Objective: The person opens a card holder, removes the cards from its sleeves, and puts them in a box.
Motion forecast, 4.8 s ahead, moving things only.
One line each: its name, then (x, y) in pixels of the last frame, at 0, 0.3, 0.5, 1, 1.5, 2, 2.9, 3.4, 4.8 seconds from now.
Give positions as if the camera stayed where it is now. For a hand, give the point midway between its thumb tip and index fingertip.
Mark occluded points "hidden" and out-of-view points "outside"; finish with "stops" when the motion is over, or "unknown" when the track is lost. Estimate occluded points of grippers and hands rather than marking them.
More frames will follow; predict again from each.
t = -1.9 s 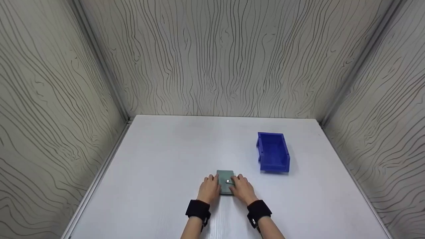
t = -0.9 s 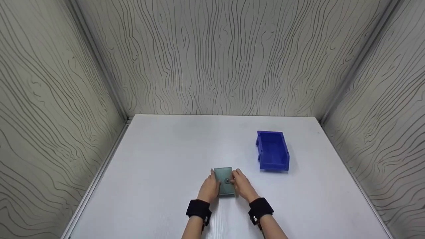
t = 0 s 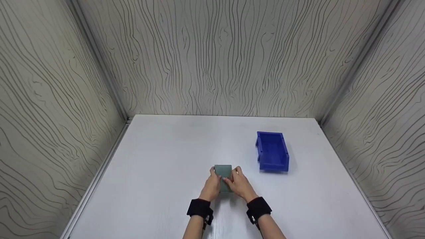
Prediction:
left hand: (222, 177) (223, 176) (224, 175) (221, 175) (221, 173) (228, 176) (213, 182) (214, 185) (225, 189)
right hand: (233, 184) (232, 183) (234, 181) (240, 178) (237, 178) (236, 181) (240, 186) (242, 187) (239, 191)

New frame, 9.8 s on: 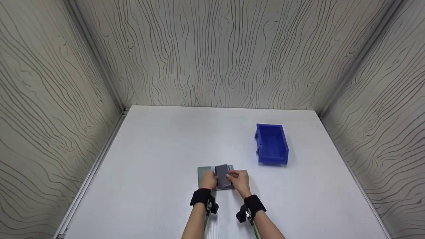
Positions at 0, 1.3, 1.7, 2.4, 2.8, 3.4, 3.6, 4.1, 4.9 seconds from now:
black card: (222, 175) (222, 175) (219, 176) (210, 164) (221, 163) (254, 147) (267, 147) (273, 148) (268, 150)
left hand: (222, 182) (221, 180) (217, 180) (209, 170) (219, 168) stops
right hand: (233, 179) (234, 183) (234, 183) (236, 178) (232, 173) (264, 158) (275, 157) (283, 157) (281, 156)

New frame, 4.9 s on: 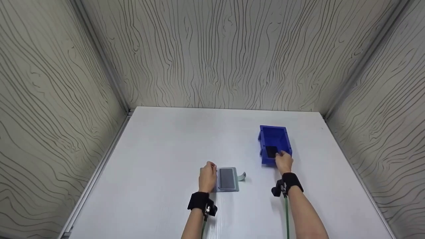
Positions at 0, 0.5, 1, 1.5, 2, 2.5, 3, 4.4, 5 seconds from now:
black VIP card: (226, 179) (226, 179) (226, 179) (226, 179) (226, 179) (227, 179) (222, 171) (219, 172) (219, 176)
left hand: (220, 172) (221, 173) (221, 174) (222, 175) (226, 180) (226, 180) (230, 180) (223, 179) (222, 181)
right hand: (284, 158) (267, 155) (242, 172) (241, 177) (241, 179) (240, 180) (232, 177) (226, 177) (238, 180)

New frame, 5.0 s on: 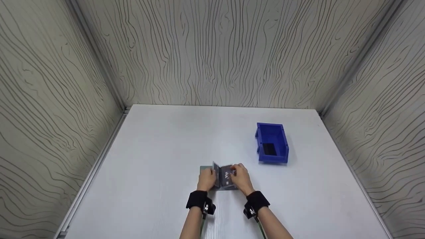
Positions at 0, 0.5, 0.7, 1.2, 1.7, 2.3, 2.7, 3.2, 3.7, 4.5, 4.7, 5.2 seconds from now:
black VIP card: (216, 174) (215, 175) (216, 175) (217, 175) (221, 176) (230, 168) (255, 153) (275, 146) (271, 149) stops
left hand: (219, 179) (217, 178) (216, 177) (217, 176) (216, 178) (214, 172) (215, 173) (216, 173) (215, 172) (216, 173) (217, 173) (219, 175)
right hand: (235, 178) (233, 179) (231, 179) (228, 180) (230, 181) (242, 173) (265, 163) (284, 154) (281, 157) (279, 154) (272, 154) (242, 174)

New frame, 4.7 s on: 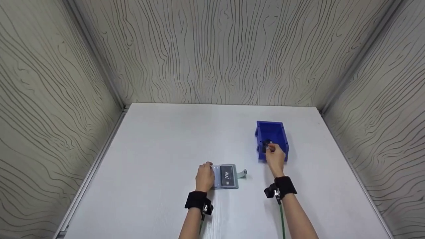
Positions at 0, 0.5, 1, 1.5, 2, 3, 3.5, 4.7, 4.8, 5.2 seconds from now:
black VIP card: (227, 175) (227, 175) (227, 175) (224, 176) (223, 175) (222, 175) hidden (224, 167) (224, 166) (246, 153)
left hand: (217, 172) (219, 174) (221, 177) (221, 177) stops
right hand: (272, 153) (242, 173) (240, 178) (238, 179) (235, 178) (234, 181) (236, 181) (232, 178) (232, 177) (254, 164)

